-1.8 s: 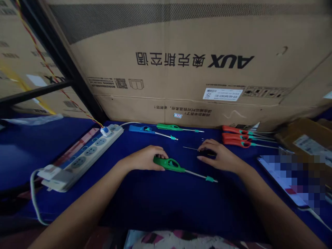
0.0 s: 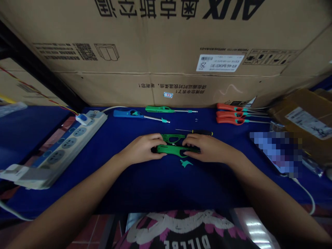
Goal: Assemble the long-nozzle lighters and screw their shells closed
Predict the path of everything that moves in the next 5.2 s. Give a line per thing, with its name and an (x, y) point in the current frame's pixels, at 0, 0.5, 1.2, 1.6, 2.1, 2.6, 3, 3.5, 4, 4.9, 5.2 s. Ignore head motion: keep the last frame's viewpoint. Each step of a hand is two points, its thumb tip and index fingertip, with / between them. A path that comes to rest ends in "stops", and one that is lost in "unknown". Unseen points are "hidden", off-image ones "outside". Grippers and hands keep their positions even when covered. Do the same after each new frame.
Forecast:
green lighter shell base half: (174, 150) (176, 148) (179, 150) (178, 156) (182, 165) (182, 165) (182, 165) (182, 165) (182, 165) (180, 162) (180, 162)
metal lighter nozzle with teal collar and wires: hidden hidden hidden hidden (187, 146) (192, 149) (215, 153) (217, 152) (219, 152) stops
translucent lighter fuel tank: hidden hidden hidden (168, 144) (168, 143) (165, 144) (166, 143) (171, 146) (173, 161) stops
small teal lighter trigger: (186, 163) (186, 163) (186, 163) (188, 166) (191, 145) (194, 140) hidden hidden hidden hidden hidden
left hand: (166, 154)/(167, 147) (167, 152)/(171, 146) (169, 156)/(171, 152) (170, 159)/(171, 152) (172, 159)/(175, 152) (168, 145)/(169, 143) (170, 144)/(171, 143) (173, 152)/(178, 149) (167, 167)/(168, 159) (173, 164)/(176, 160) (175, 164)/(176, 163)
right hand: (186, 153)/(183, 149) (186, 148)/(189, 147) (185, 153)/(190, 152) (189, 171)/(192, 166) (192, 146)/(192, 146) (189, 143)/(185, 140) (181, 152)/(180, 147) (178, 150)/(176, 148) (180, 163)/(181, 160) (184, 154)/(182, 155) (187, 156)/(188, 156)

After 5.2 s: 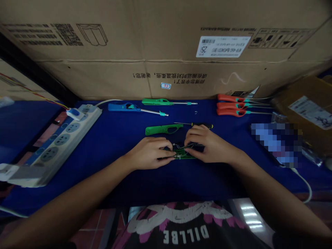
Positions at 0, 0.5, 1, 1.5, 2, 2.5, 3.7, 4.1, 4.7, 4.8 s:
green lighter shell base half: (179, 156) (178, 153) (178, 153) (179, 153) (178, 155) (178, 155) (178, 151) (177, 152) (174, 149) (174, 150)
metal lighter nozzle with teal collar and wires: (222, 145) (222, 144) (221, 144) (220, 144) (219, 144) (218, 144) hidden (218, 145) (212, 143) (212, 142)
translucent lighter fuel tank: (170, 156) (167, 153) (167, 153) (168, 152) (167, 155) (167, 156) (166, 152) (169, 152) (165, 149) (165, 150)
left hand: (174, 158)/(175, 157) (174, 155)/(175, 154) (175, 154)/(177, 153) (175, 153)/(176, 151) (173, 156)/(175, 155) (173, 159)/(175, 158) (173, 154)/(174, 153) (166, 152)/(171, 151) (169, 153)/(171, 150) (169, 154)/(171, 149)
right hand: (187, 149)/(187, 149) (181, 158)/(184, 155) (181, 157)/(183, 152) (181, 152)/(184, 154) (180, 155)/(182, 156) (180, 156)/(182, 158) (185, 141)/(184, 142) (179, 149)/(175, 146) (173, 153)/(172, 149) (172, 153)/(170, 150)

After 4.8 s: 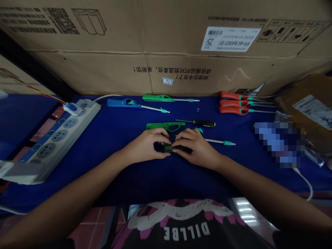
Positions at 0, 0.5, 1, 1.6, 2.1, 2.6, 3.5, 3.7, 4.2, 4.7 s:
metal lighter nozzle with teal collar and wires: (215, 141) (216, 141) (215, 141) (216, 141) (217, 140) (227, 142) hidden hidden hidden hidden
right hand: (174, 151)/(172, 147) (173, 150)/(169, 148) (173, 149)/(170, 148) (173, 149)/(171, 148) (173, 149)/(171, 149) (188, 133)/(184, 133) (189, 135)/(182, 136) (187, 141)/(181, 143) (185, 144)/(180, 144) (185, 152)/(177, 145)

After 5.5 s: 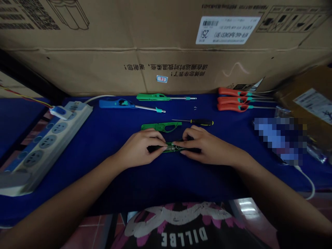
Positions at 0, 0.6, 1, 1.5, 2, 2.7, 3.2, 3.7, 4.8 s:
small teal lighter trigger: (195, 129) (195, 129) (195, 129) (194, 129) (175, 147) (177, 148) stops
left hand: (165, 147)/(168, 149) (171, 151)/(179, 149) (165, 154)/(173, 151) (169, 151)/(174, 145) (176, 153)/(177, 140) (172, 149)/(172, 146) (166, 155)/(171, 146) stops
right hand: (183, 153)/(172, 145) (190, 149)/(186, 151) (186, 150)/(183, 153) (196, 132)/(192, 127) (178, 151)/(178, 143) (184, 152)/(182, 153) (187, 149)/(184, 153) (191, 149)/(186, 154) (191, 149)/(188, 154)

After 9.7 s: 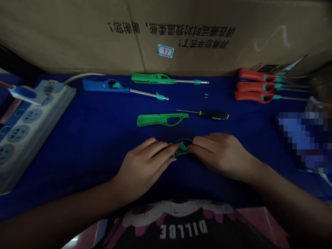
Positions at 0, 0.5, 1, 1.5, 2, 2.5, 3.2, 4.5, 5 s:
left hand: (172, 157)/(180, 147) (172, 156)/(181, 151) (173, 156)/(180, 152) (173, 156)/(181, 152) (173, 157)/(181, 154) (171, 157)/(182, 155) (172, 157)/(175, 152) (174, 159)/(178, 148) (174, 159)/(178, 149)
right hand: (195, 147)/(195, 152) (195, 149)/(195, 154) (194, 151)/(194, 155) (194, 151)/(193, 154) (195, 151)/(193, 155) (195, 151)/(191, 155) (196, 153)/(193, 159) stops

